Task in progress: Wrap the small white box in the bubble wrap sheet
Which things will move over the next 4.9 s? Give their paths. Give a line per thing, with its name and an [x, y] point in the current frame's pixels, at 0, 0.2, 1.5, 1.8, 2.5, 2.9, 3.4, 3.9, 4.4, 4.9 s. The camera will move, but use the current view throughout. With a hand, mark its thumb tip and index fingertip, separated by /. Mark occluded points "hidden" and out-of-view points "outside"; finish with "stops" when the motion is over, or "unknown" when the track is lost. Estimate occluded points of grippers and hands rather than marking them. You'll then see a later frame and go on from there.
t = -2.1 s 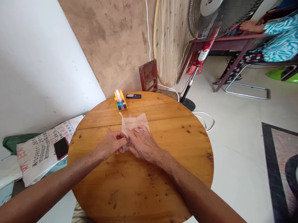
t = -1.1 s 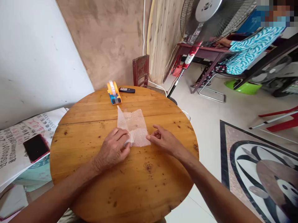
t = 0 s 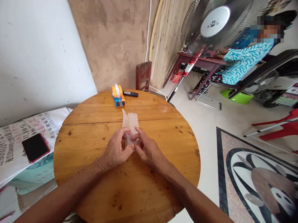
bubble wrap sheet: [130, 128] [131, 128] [134, 131] [134, 131] [134, 134] [133, 129] stops
left hand: [131, 143]/[132, 133] [132, 140]/[131, 132] [132, 143]/[133, 136] [133, 143]/[134, 136] [133, 142]/[134, 133] [135, 141]/[140, 134] [134, 142]/[140, 135] [134, 141]/[138, 134] [133, 141]/[138, 137] [133, 141]/[137, 137]
right hand: [137, 146]/[133, 127] [138, 145]/[133, 126] [136, 113]/[131, 109] [134, 115]/[134, 116] [132, 118]/[129, 115] [134, 113]/[135, 112] [128, 117]/[135, 119] [129, 119]/[129, 118] [128, 117]/[133, 117] [128, 118]/[132, 118]

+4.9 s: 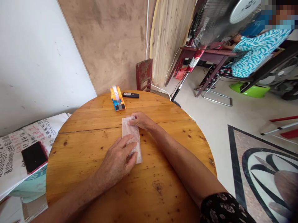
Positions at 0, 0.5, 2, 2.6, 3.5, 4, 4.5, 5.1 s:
bubble wrap sheet: [132, 136] [131, 136] [129, 154] [131, 147] [131, 145] [131, 147] [130, 146] [134, 151]
small white box with red print: hidden hidden [127, 158] [131, 153] [131, 151] [132, 151] [130, 149] [135, 154]
left hand: [133, 151]/[138, 146] [132, 150]/[136, 144] [125, 162]/[130, 144] [131, 145]/[133, 143] [132, 145]/[137, 137] [133, 144]/[137, 135] [129, 139]/[133, 136] [134, 147]/[137, 140]
right hand: [127, 123]/[132, 122] [127, 123]/[131, 121] [134, 163]/[128, 164] [133, 141]/[132, 135] [133, 149]/[133, 125] [135, 141]/[135, 126] [134, 146]/[136, 126] [137, 139]/[139, 126]

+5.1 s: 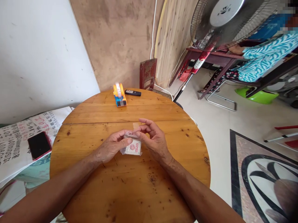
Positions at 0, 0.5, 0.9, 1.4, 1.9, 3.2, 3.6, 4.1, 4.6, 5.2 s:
bubble wrap sheet: [132, 144] [131, 144] [128, 143] [129, 142] [128, 143] [125, 144] [126, 144] [126, 143] [130, 141] [129, 141]
small white box with red print: [133, 146] [132, 145] [129, 143] [129, 142] [129, 142] [126, 143] [126, 143] [126, 143] [131, 141] [130, 141]
left hand: [132, 139]/[136, 135] [131, 138]/[134, 135] [130, 136]/[133, 134] [130, 135]/[131, 134] [130, 135]/[131, 134] [130, 135]/[131, 135] [130, 135]/[131, 135] [129, 135]/[131, 135] [128, 136]/[129, 132] [127, 136]/[126, 124]
right hand: [136, 132]/[139, 121] [136, 133]/[135, 128] [134, 136]/[130, 131] [135, 137]/[132, 138] [134, 140]/[131, 143] [133, 142]/[125, 141] [132, 140]/[126, 140] [132, 142]/[126, 142] [147, 128]/[143, 125] [135, 147]/[133, 128]

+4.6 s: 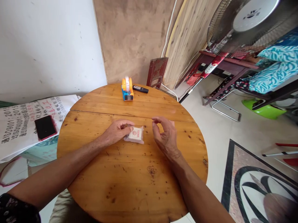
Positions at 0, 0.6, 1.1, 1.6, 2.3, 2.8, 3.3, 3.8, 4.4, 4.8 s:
bubble wrap sheet: [135, 134] [134, 134] [134, 134] [134, 134] [139, 137] [137, 137] [137, 136] [133, 143] [137, 134] [138, 132]
small white box with red print: [136, 134] [136, 133] [136, 132] [135, 132] [139, 138] [135, 144] [135, 145] [133, 150] [134, 141] [133, 142]
left hand: [134, 129]/[135, 126] [134, 128]/[133, 117] [132, 125]/[132, 117] [131, 126]/[132, 118] [137, 148]/[141, 119] [136, 138]/[138, 126] [133, 133]/[135, 125] [132, 130]/[137, 122] [129, 122]/[127, 119] [134, 131]/[129, 120]
right hand: [154, 124]/[150, 120] [139, 140]/[139, 122] [137, 144]/[137, 124] [139, 136]/[139, 135] [155, 117]/[154, 121] [148, 122]/[150, 115] [145, 123]/[147, 114] [142, 124]/[145, 131] [148, 121]/[146, 122] [145, 123]/[146, 127]

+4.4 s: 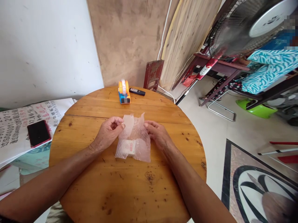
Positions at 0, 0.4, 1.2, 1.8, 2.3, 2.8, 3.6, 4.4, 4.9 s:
bubble wrap sheet: [134, 138] [135, 136] [134, 133] [133, 131] [133, 130] [133, 130] [132, 148] [128, 143] [125, 130]
small white box with red print: [129, 147] [128, 149] [130, 143] [130, 143] [130, 143] [130, 143] [132, 139] [173, 130] [176, 133]
left hand: [125, 126]/[123, 123] [130, 136]/[126, 124] [118, 130]/[121, 127] [115, 123]/[116, 119] [121, 127]/[126, 119] unknown
right hand: [144, 124]/[143, 125] [142, 127]/[143, 131] [147, 124]/[147, 127] [151, 124]/[151, 124] [147, 124]/[145, 120] [152, 121]/[151, 118] [139, 141]/[139, 135] [174, 134]/[172, 126] [116, 163]/[115, 165]

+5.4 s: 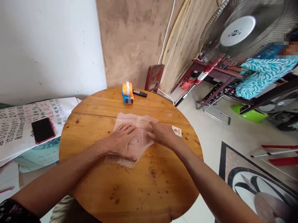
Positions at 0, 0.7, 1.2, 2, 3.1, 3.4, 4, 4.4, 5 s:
small white box with red print: [177, 131] [177, 131] [177, 131] [177, 131] [177, 131] [173, 133] [135, 134] [133, 135] [133, 135]
left hand: [134, 160]/[140, 132] [137, 159]/[138, 134] [134, 160]/[136, 130] [135, 150]/[136, 127] [136, 156]/[141, 134] [136, 156]/[141, 135] [124, 132]/[129, 112] [125, 132]/[131, 116] [121, 135]/[125, 126]
right hand: [147, 130]/[150, 128] [143, 131]/[148, 126] [147, 136]/[148, 129] [154, 136]/[149, 129] [156, 136]/[152, 130] [176, 138]/[173, 130] [139, 141]/[135, 132] [137, 141]/[133, 128] [141, 131]/[137, 127]

